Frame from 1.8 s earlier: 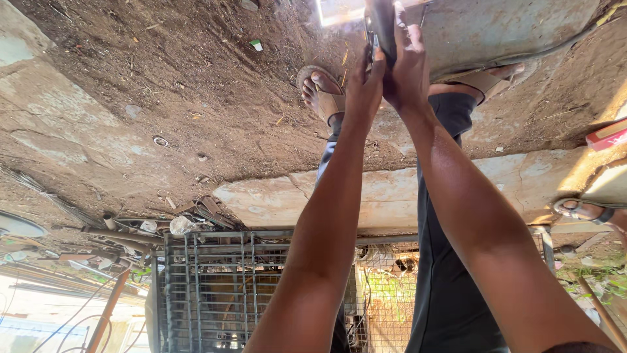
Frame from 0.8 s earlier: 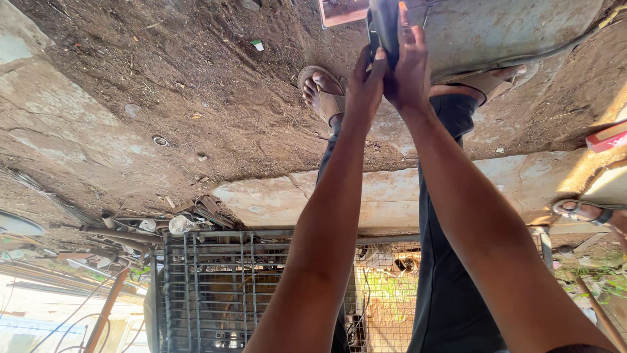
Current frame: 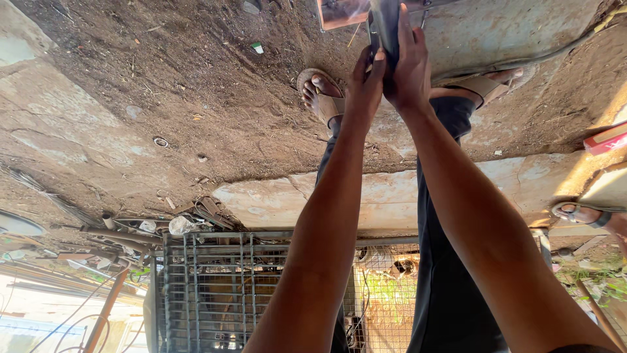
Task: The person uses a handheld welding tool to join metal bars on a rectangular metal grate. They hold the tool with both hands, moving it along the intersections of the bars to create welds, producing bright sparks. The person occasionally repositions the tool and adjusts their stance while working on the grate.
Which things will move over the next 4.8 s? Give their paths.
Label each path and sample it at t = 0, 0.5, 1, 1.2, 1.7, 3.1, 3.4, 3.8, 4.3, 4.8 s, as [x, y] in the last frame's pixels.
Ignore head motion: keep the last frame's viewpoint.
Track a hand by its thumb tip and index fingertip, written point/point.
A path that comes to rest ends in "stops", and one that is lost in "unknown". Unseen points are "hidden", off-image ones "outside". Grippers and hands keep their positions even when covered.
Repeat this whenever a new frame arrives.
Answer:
welding electrode holder: [386, 31] [386, 32] [419, 42] [468, 53] outside outside outside outside outside outside
red Weldex box of electrodes: [606, 139] [606, 139] [606, 139] [606, 139] [606, 139] [606, 139] [606, 139] outside outside outside
left hand: [382, 55]/[372, 47] [380, 56]/[375, 46] [404, 99]/[406, 83] [433, 128]/[434, 114] [448, 120]/[443, 107] outside outside outside unknown
right hand: [379, 52]/[409, 5] [385, 49]/[408, 7] [409, 64]/[422, 46] [441, 66]/[467, 50] [540, 35]/[566, 24] outside outside outside outside outside

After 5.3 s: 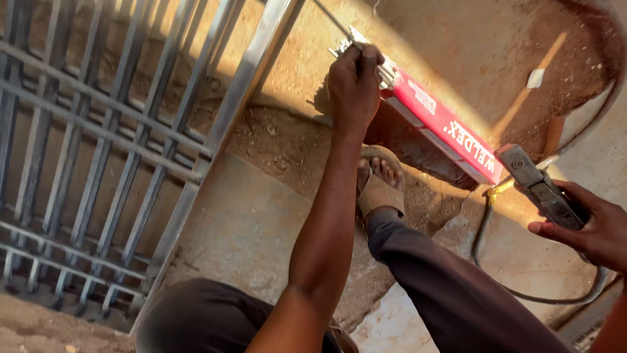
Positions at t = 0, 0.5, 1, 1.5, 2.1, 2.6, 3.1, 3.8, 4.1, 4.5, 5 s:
welding electrode holder: [544, 193] [510, 182] [439, 157] [328, 157] [308, 146] [338, 140] [334, 171] [280, 126] [247, 149] [267, 137] [438, 72]
red Weldex box of electrodes: [431, 118] [306, 75] stops
thin welding rod: [338, 24] [293, 72] [242, 127] [183, 189] [198, 170] [221, 163] [201, 189] hidden hidden hidden hidden
left hand: [370, 49]/[377, 66] [143, 29]/[163, 48] outside [182, 215]/[173, 217] [198, 188]/[190, 196] [209, 190]/[208, 185] [200, 215]/[196, 214] [107, 304]/[96, 306] [13, 333]/[1, 335] outside/[2, 302] [14, 237]/[4, 222]
right hand: [531, 229]/[546, 194] [502, 218]/[521, 179] [433, 191]/[438, 148] [343, 182]/[317, 149] [320, 164]/[300, 140] [343, 177]/[327, 144] [335, 197]/[324, 167] [280, 126]/[285, 125] [259, 146]/[241, 146] [264, 110]/[251, 129] [453, 12]/[439, 28]

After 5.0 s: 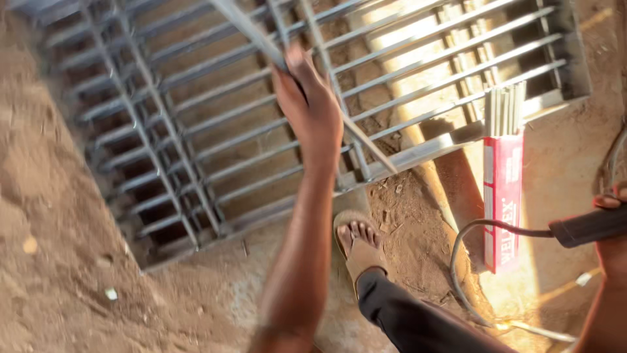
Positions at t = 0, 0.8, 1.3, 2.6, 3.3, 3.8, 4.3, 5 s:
welding electrode holder: [593, 227] [589, 250] [536, 150] outside outside outside outside outside
loose square metal bar: [294, 74] [428, 57] outside stops
left hand: [301, 41]/[295, 24] [404, 17]/[405, 26] [334, 170]/[336, 168] unknown
right hand: outside/[626, 203] outside [519, 175]/[524, 140] outside [284, 6]/outside [279, 3]/outside [276, 1]/outside outside

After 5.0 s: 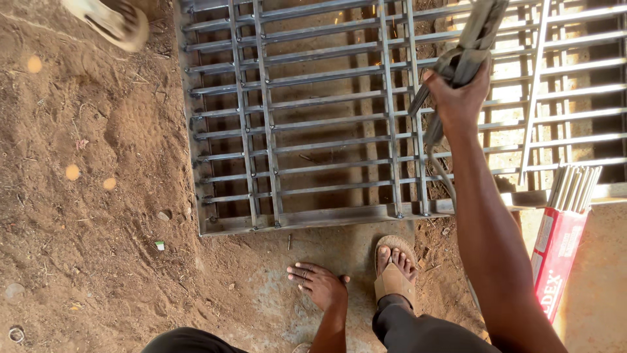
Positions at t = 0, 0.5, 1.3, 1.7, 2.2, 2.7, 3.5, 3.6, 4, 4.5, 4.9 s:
welding electrode holder: [465, 61] [446, 66] [443, 56] [446, 60] [478, 53] [415, 63] [461, 42] [463, 43] [465, 48] [462, 43] [456, 42]
thin welding rod: [424, 7] [435, 8] [436, 2] [422, 3] [405, 5] [389, 7] outside outside outside outside outside
right hand: [432, 73]/[467, 50] [415, 87]/[443, 65] [411, 79]/[441, 55] [415, 76]/[443, 51] [465, 40]/[472, 44] [408, 102]/[431, 58] [431, 73]/[461, 39] [432, 73]/[463, 41] [431, 75]/[463, 47] [429, 75]/[462, 44] [426, 73]/[456, 44]

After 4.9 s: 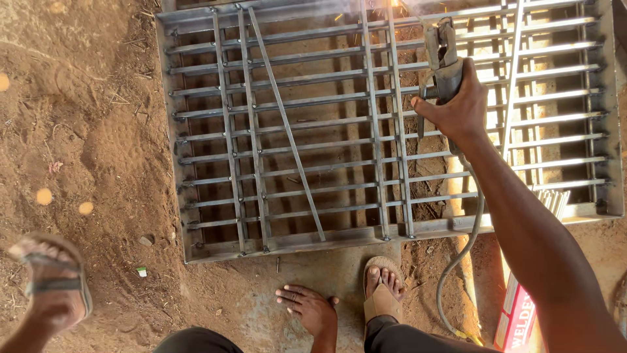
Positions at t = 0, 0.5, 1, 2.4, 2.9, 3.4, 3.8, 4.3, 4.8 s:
welding electrode holder: [446, 71] [440, 71] [446, 71] [402, 140] [380, 103] [309, 96] [287, 93] [292, 83] [290, 78]
thin welding rod: [413, 13] [406, 14] [413, 13] [375, 66] [317, 61] [265, 56] [242, 53] [247, 41] [243, 33]
right hand: [414, 99]/[445, 72] [410, 101]/[439, 72] [415, 99]/[445, 75] [404, 169]/[416, 129] [377, 141]/[393, 109] [312, 143]/[321, 86] [294, 130]/[299, 85] [299, 121]/[303, 77] [297, 114]/[299, 70]

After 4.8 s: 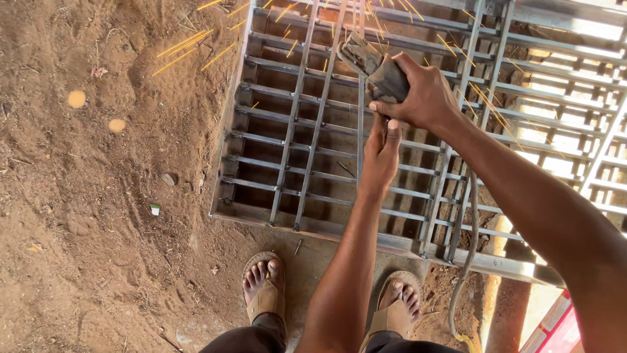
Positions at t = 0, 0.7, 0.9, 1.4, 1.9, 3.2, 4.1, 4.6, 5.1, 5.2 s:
welding electrode holder: [379, 72] [373, 65] [368, 69] [355, 67] [369, 53] [363, 54] [363, 54] [382, 87] [471, 134] [473, 133]
thin welding rod: [354, 15] [347, 5] [336, 10] [323, 12] [339, 4] [329, 4] [338, 2] [351, 28] [479, 56] [484, 56]
left hand: [395, 121]/[378, 102] [391, 116]/[372, 97] [387, 116]/[371, 97] [380, 113]/[361, 97] [385, 114]/[363, 95] [384, 107]/[360, 89] [383, 109]/[360, 90] [405, 143]/[377, 118] [482, 177]/[451, 147] [481, 177]/[455, 149]
right hand: [373, 108]/[391, 67] [369, 102]/[385, 62] [365, 106]/[379, 62] [354, 105]/[366, 61] [359, 96]/[372, 53] [358, 94]/[370, 51] [357, 93]/[369, 49] [376, 123]/[389, 83] [463, 156]/[479, 142] [465, 156]/[481, 144]

